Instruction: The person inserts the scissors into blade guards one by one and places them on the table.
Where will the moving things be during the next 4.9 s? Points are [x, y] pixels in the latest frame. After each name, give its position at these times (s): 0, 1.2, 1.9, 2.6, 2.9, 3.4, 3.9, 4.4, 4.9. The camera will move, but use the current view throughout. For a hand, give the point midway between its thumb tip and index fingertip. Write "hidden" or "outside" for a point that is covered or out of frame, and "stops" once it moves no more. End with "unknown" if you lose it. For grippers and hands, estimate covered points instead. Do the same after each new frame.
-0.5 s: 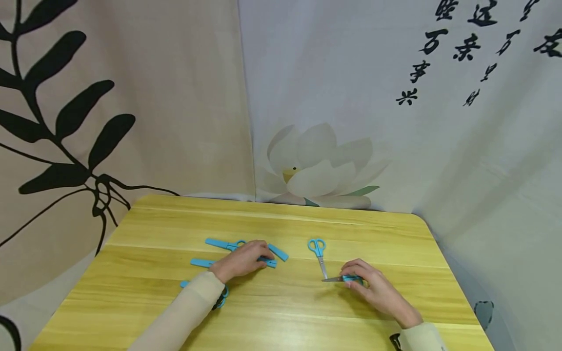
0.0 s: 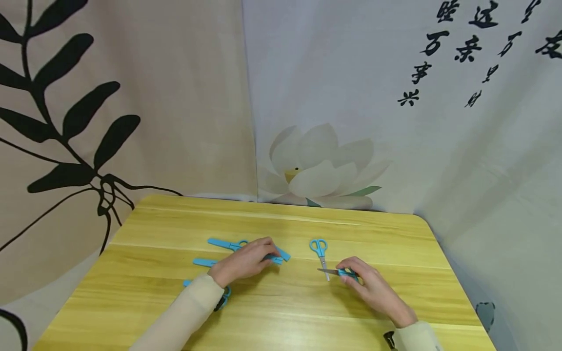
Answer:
blue-handled scissors: [339, 272] [312, 267] [303, 271] [300, 273] [299, 272] [298, 271] [295, 272] stops
blue blade guard: [273, 258] [262, 265] [259, 269] [261, 271] [263, 271] [267, 271] [269, 271] stops
left hand: [272, 260] [261, 267] [259, 271] [261, 273] [263, 273] [266, 273] [268, 272] stops
right hand: [333, 274] [306, 270] [299, 274] [295, 276] [294, 276] [293, 274] [290, 274] stops

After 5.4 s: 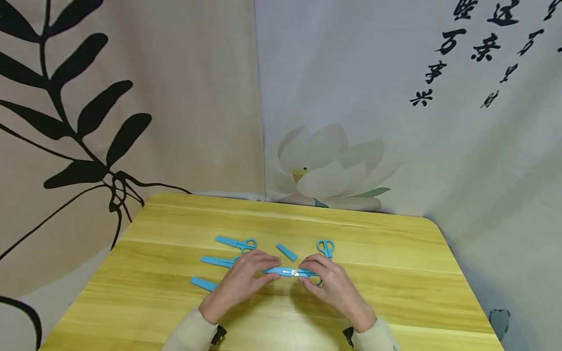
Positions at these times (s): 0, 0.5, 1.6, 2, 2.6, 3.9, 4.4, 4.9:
blue-handled scissors: [299, 273] [300, 273] [300, 270] [300, 270] [297, 270] [291, 277] [287, 272] [271, 260]
blue blade guard: [279, 271] [281, 271] [282, 268] [283, 268] [282, 268] [279, 276] [274, 271] [258, 257]
left hand: [276, 269] [278, 272] [280, 269] [280, 270] [279, 271] [276, 278] [271, 273] [256, 258]
right hand: [295, 274] [295, 275] [295, 273] [294, 273] [292, 273] [287, 278] [280, 273] [297, 265]

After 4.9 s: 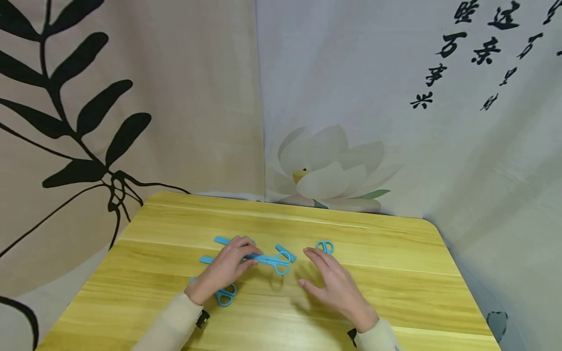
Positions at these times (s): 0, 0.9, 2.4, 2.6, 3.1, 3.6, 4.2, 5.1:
blue-handled scissors: [270, 261] [252, 231] stops
blue blade guard: [257, 257] [240, 228] stops
blue-handled scissors: [327, 251] [327, 251] [327, 251] [327, 251] [336, 264] [336, 270] [336, 270] [340, 276]
left hand: [255, 259] [239, 228] [253, 246] [257, 252] [261, 258] [268, 266] [274, 268] [286, 254]
right hand: [296, 266] [306, 274] [314, 260] [315, 257] [328, 261] [326, 269] [330, 272] [335, 276]

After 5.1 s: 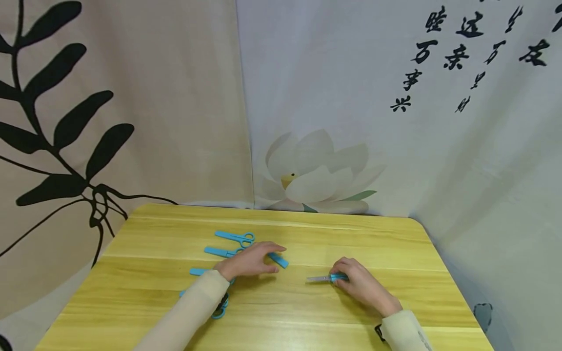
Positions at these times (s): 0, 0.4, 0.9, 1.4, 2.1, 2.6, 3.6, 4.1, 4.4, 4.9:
blue-handled scissors: [330, 278] [331, 282] [330, 281] [329, 281] [323, 275] [317, 274] [310, 274] [305, 274] [303, 273] [297, 272]
blue blade guard: [278, 259] [277, 259] [277, 263] [278, 264] [279, 262] [278, 264] [272, 269] stops
left hand: [277, 260] [276, 260] [276, 266] [275, 266] [277, 263] [276, 266] [271, 270] stops
right hand: [326, 279] [327, 282] [325, 283] [324, 283] [319, 278] [314, 276] [306, 276] [301, 274] [300, 276] [294, 275]

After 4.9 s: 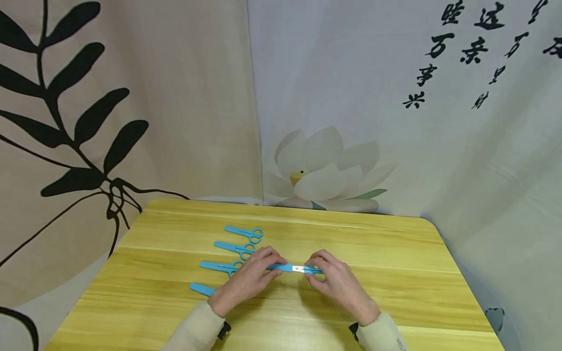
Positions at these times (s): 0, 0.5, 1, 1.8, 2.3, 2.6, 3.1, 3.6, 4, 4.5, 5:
blue-handled scissors: [305, 269] [301, 273] [301, 272] [302, 271] [301, 269] [300, 268] [298, 268] [297, 268] [298, 270] [296, 265] [291, 260]
left hand: [279, 269] [281, 272] [280, 269] [280, 270] [281, 267] [282, 267] [282, 267] [283, 268] [283, 271] [280, 263] [276, 258]
right hand: [301, 272] [298, 274] [298, 274] [297, 272] [296, 271] [295, 270] [294, 270] [292, 271] [293, 273] [300, 257] [313, 257]

